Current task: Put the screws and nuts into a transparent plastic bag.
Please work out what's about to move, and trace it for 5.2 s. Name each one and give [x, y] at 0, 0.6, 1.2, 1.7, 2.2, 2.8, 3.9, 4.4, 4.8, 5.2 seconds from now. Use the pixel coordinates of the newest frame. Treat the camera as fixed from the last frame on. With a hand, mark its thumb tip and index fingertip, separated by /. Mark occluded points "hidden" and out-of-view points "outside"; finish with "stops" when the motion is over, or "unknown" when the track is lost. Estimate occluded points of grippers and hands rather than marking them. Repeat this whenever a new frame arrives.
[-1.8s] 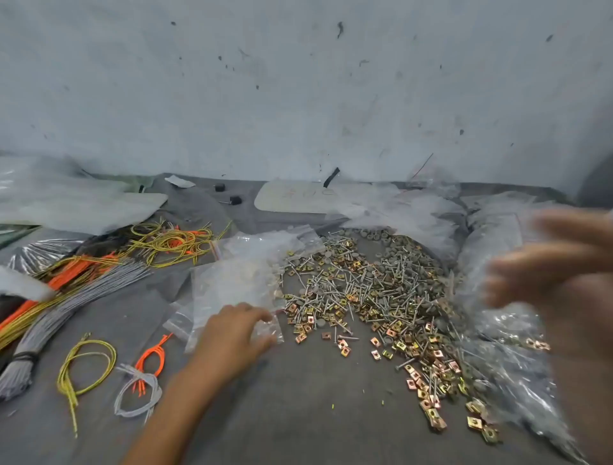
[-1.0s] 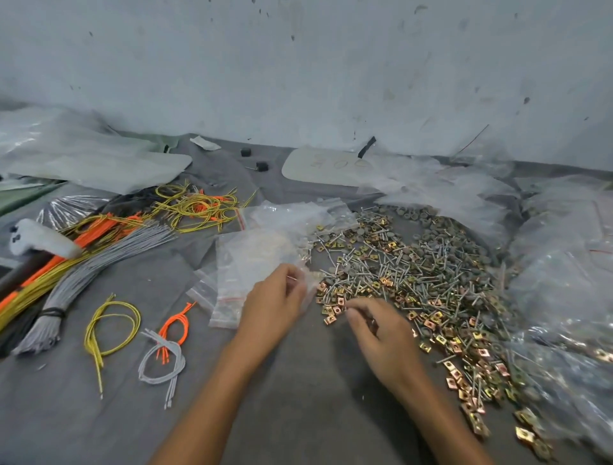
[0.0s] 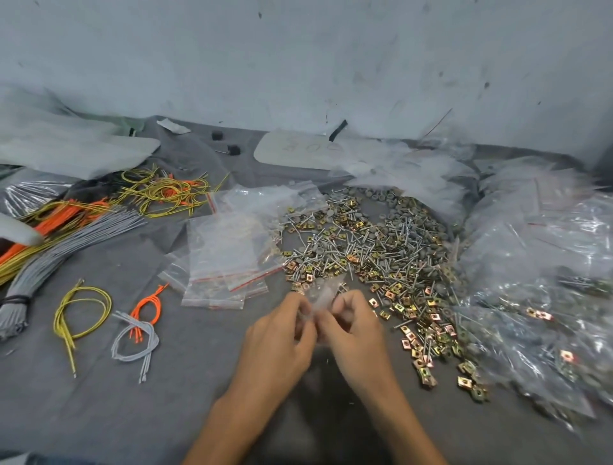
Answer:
small transparent zip bag: [323, 297] [318, 302] [277, 296] [276, 291] [283, 292] [286, 294] stops
left hand: [316, 320]/[309, 312] [303, 310]/[315, 293] [271, 304]/[280, 291] [278, 307]/[286, 291] [285, 303]/[290, 285] [282, 309]/[289, 273] [289, 305]/[292, 274] [283, 306]/[289, 280] stops
right hand: [320, 313]/[333, 317] [317, 310]/[336, 324] [279, 330]/[267, 327] [343, 303]/[345, 305] [333, 305]/[324, 297] [307, 302]/[308, 308] [296, 312]/[298, 310] [326, 295]/[327, 301] [326, 300]/[331, 300] [317, 309]/[310, 298]

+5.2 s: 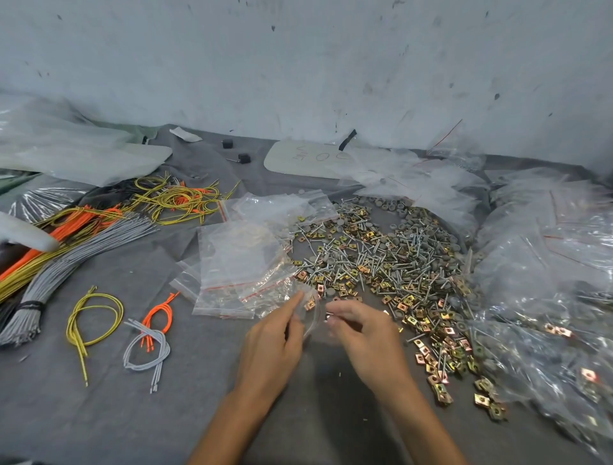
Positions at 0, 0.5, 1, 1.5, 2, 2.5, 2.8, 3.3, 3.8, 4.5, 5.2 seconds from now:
right hand: [330, 320]/[323, 310] [339, 319]/[344, 324] [379, 309]/[381, 309] [370, 299]/[367, 306] [311, 318]/[314, 323] [305, 312]/[313, 318] [305, 317]/[313, 317] [361, 315]/[362, 306] [361, 317]/[362, 317] [322, 306]/[313, 299] [338, 288]/[331, 286]

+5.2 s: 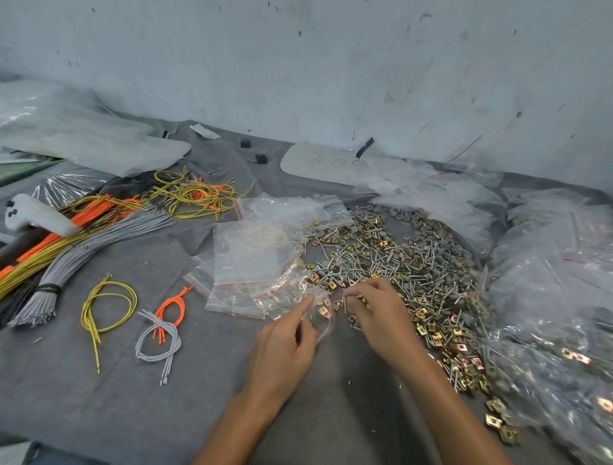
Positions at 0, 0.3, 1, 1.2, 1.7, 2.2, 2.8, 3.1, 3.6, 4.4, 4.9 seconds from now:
left hand: [309, 319]/[312, 289] [309, 321]/[311, 287] [309, 323]/[310, 288] [310, 323]/[312, 288] [310, 323]/[311, 287] [311, 322]/[316, 289] [310, 325]/[319, 299] [313, 325]/[323, 299] [312, 325]/[323, 300] [311, 323]/[320, 297] [310, 325]/[320, 296]
right hand: [351, 295]/[343, 293] [337, 319]/[335, 314] [345, 297]/[338, 296] [346, 273]/[350, 264] [360, 280]/[352, 277] [365, 299]/[362, 295] [323, 312]/[332, 309] [354, 273]/[354, 271] [353, 281]/[354, 285] [353, 317]/[338, 315] [324, 317]/[328, 315]

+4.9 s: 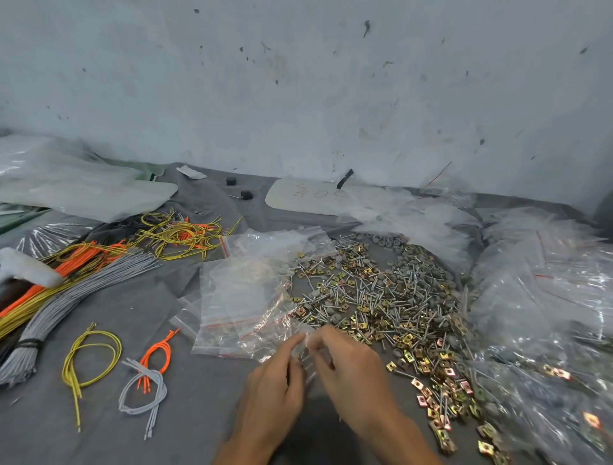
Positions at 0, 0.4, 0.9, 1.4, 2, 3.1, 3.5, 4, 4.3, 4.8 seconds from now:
right hand: [310, 353]/[314, 350] [352, 304]/[351, 306] [386, 307]/[381, 312] [352, 339]/[347, 339] [367, 316]/[366, 317] [349, 330]/[348, 323] [304, 358]/[309, 348] [367, 331]/[370, 334] [370, 329]/[371, 335] [344, 349]/[348, 359]

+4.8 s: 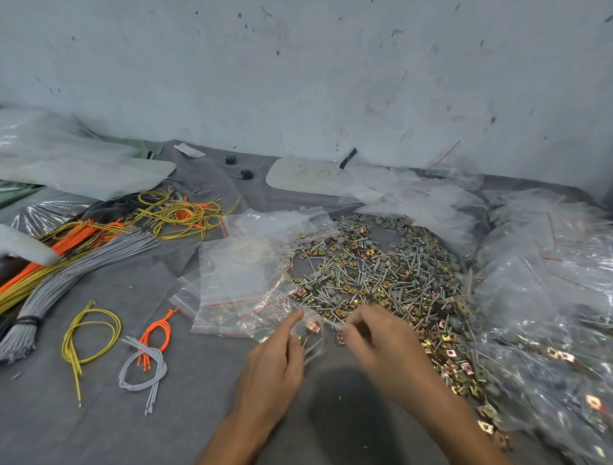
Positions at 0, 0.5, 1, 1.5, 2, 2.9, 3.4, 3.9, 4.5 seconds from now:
right hand: [345, 329]/[349, 339] [321, 320]/[330, 333] [370, 303]/[372, 308] [356, 307]/[359, 325] [311, 330]/[314, 339] unknown

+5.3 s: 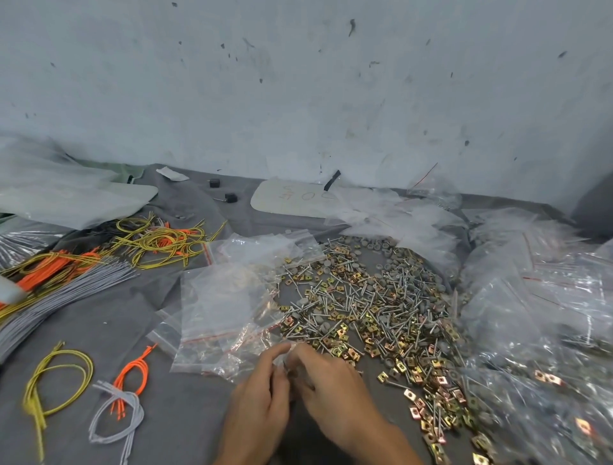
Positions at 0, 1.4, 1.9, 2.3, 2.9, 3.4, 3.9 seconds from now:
right hand: [289, 374]/[290, 363] [335, 258]/[334, 263] [319, 363]/[324, 359] [302, 365]/[299, 366] [294, 368]/[277, 368] [413, 300]/[400, 283] [413, 287]/[408, 297]

